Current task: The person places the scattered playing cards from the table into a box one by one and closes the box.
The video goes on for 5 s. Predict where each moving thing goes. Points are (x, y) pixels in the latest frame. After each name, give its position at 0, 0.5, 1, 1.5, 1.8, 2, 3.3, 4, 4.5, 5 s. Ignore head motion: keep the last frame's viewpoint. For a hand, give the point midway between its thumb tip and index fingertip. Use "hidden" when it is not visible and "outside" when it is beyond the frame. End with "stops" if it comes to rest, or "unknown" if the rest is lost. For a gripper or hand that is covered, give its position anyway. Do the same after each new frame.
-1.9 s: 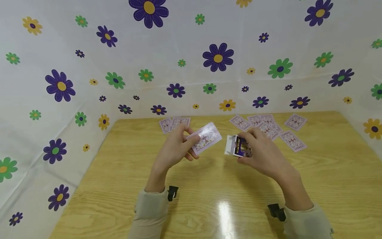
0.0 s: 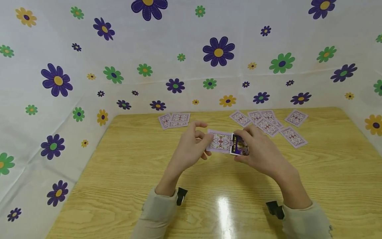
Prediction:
pink-backed playing card: (220, 142) (223, 140) (228, 142) (229, 142) (230, 143) (231, 143) hidden hidden hidden hidden
pink-backed playing card: (165, 121) (165, 121) (165, 121) (165, 121) (165, 121) (165, 121) (165, 121) (165, 121) (165, 122) (162, 130)
left hand: (203, 130) (207, 136) (215, 140) (220, 142) (221, 143) (221, 143) (206, 133) (178, 126) (167, 130) (156, 136)

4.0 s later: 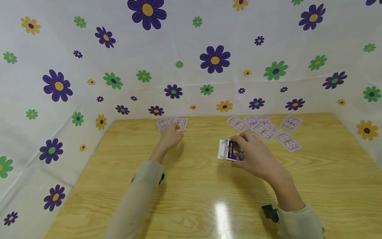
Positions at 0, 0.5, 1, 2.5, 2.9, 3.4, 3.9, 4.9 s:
purple playing card box: (235, 151) (235, 152) (234, 153) (227, 138) (227, 139) stops
pink-backed playing card: (163, 125) (163, 127) (160, 134) (187, 124) (195, 125) (201, 132) (203, 135) (208, 137)
left hand: (175, 130) (165, 135) (154, 140) (179, 126) (186, 126) (191, 126) (195, 127) (203, 129)
right hand: (223, 150) (223, 150) (222, 151) (216, 139) (215, 139) stops

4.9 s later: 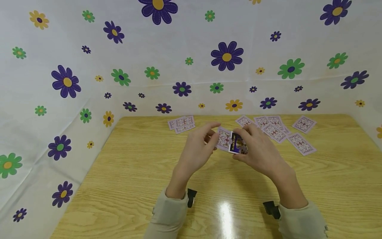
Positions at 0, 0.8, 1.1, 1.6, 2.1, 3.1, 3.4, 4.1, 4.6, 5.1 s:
pink-backed playing card: (184, 125) (184, 125) (184, 125) (184, 125) (184, 125) (189, 123) (184, 124) (183, 128) (187, 130) (210, 135)
left hand: (213, 129) (219, 134) (221, 135) (222, 135) (214, 132) (181, 121) (180, 127) (177, 131) (182, 126) (203, 127)

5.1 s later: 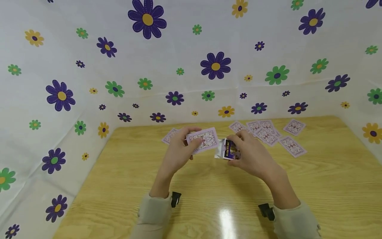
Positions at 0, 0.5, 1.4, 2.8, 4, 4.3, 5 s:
pink-backed playing card: (202, 141) (206, 147) (206, 148) (208, 150) (213, 148) (214, 149) (217, 150)
left hand: (195, 134) (200, 139) (200, 141) (202, 143) (201, 141) (201, 142) (206, 145)

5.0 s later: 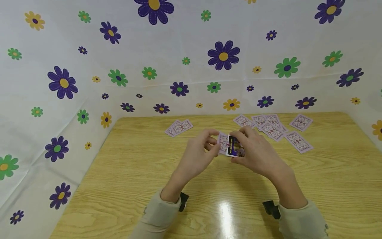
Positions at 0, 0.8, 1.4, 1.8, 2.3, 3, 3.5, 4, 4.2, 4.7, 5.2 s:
pink-backed playing card: (184, 126) (184, 126) (184, 126) (184, 126) (184, 126) (184, 126) (185, 126) (187, 130) (186, 131) stops
left hand: (212, 138) (219, 144) (220, 148) (220, 147) (202, 134) (170, 127) (171, 133) (172, 136) (172, 135) (173, 135) (173, 128)

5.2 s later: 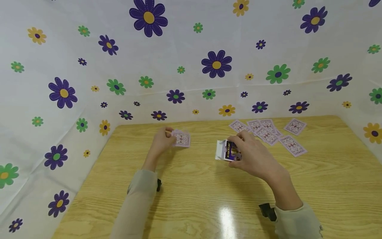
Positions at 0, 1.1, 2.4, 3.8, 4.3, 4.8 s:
pink-backed playing card: (181, 139) (202, 146) (211, 150) (215, 152) (215, 152) hidden
left hand: (170, 133) (189, 138) (201, 141) (207, 144) (209, 146) (213, 148)
right hand: (220, 150) (218, 152) (218, 153) (217, 153) (215, 154) (214, 155)

